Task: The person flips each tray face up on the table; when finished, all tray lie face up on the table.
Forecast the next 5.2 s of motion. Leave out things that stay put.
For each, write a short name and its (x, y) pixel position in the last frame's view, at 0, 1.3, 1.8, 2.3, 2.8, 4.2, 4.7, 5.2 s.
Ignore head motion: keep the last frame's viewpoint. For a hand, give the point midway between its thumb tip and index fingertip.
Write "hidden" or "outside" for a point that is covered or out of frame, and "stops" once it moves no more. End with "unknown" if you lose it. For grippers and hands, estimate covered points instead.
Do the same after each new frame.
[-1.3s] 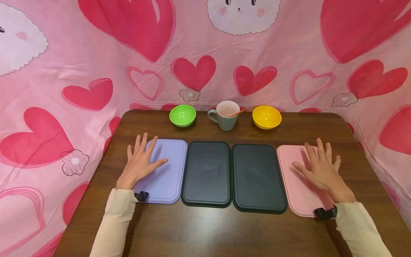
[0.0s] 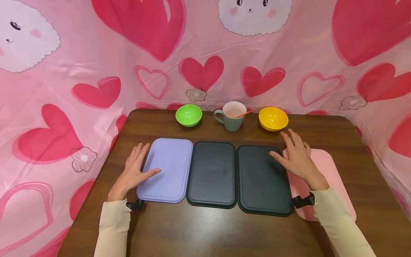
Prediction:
left hand: (152, 158) (148, 170) (148, 172) unknown
right hand: (278, 143) (229, 142) (216, 142) (205, 142) (200, 142) (183, 146) (181, 148) (180, 150)

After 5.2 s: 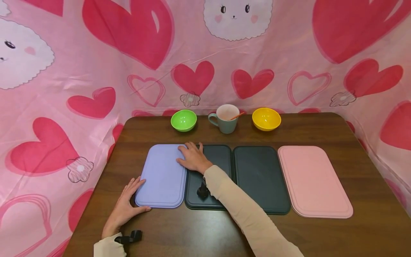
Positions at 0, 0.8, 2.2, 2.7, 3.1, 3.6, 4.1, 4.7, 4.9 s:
right hand: (176, 155) (176, 155) (176, 155) (173, 157) (171, 158) (168, 159) (165, 159) (162, 159) (160, 159)

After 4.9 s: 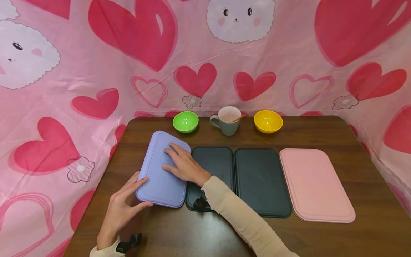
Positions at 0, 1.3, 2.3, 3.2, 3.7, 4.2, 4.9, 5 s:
lavender tray: (164, 170) (166, 169) (170, 168) (173, 168) (175, 169) (179, 168) (183, 167) (183, 167)
left hand: (147, 194) (153, 194) (163, 196) (169, 198) (173, 198) (178, 200) (185, 200) (186, 200)
right hand: (162, 159) (157, 158) (165, 154) (169, 155) (171, 155) (174, 155) (178, 157) (179, 158)

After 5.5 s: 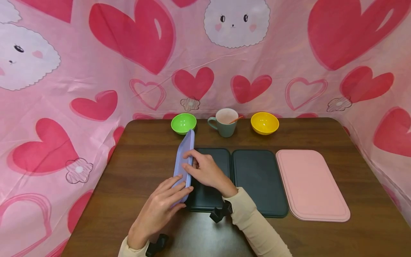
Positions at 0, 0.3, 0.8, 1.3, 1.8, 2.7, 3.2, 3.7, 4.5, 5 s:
lavender tray: (183, 168) (184, 169) (186, 169) (188, 169) (190, 169) (189, 169) (190, 171) (186, 171) (168, 174) (157, 177)
left hand: (188, 202) (192, 201) (182, 195) (168, 187) (164, 182) (168, 178) (168, 176) (165, 176) (149, 176) (137, 177)
right hand: (182, 163) (186, 164) (190, 163) (195, 163) (198, 163) (199, 164) (202, 163) (202, 159) (185, 168) (174, 175)

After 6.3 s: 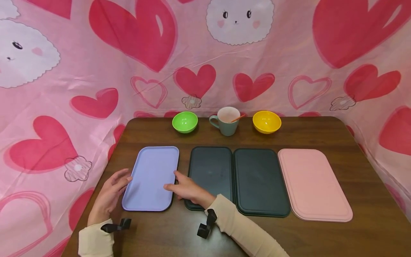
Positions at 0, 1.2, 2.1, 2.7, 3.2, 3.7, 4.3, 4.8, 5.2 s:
left hand: (127, 175) (131, 168) (171, 179) (186, 188) (191, 193) (192, 196) unknown
right hand: (168, 181) (180, 171) (203, 157) (213, 152) (218, 149) (219, 147) (219, 150) (218, 153) (216, 154)

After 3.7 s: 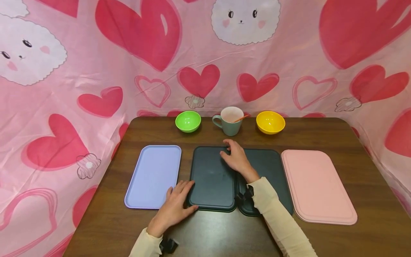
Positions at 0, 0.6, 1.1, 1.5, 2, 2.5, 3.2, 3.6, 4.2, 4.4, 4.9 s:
right hand: (222, 147) (222, 150) (221, 153) (219, 155) (217, 157) (216, 157) (217, 154) stops

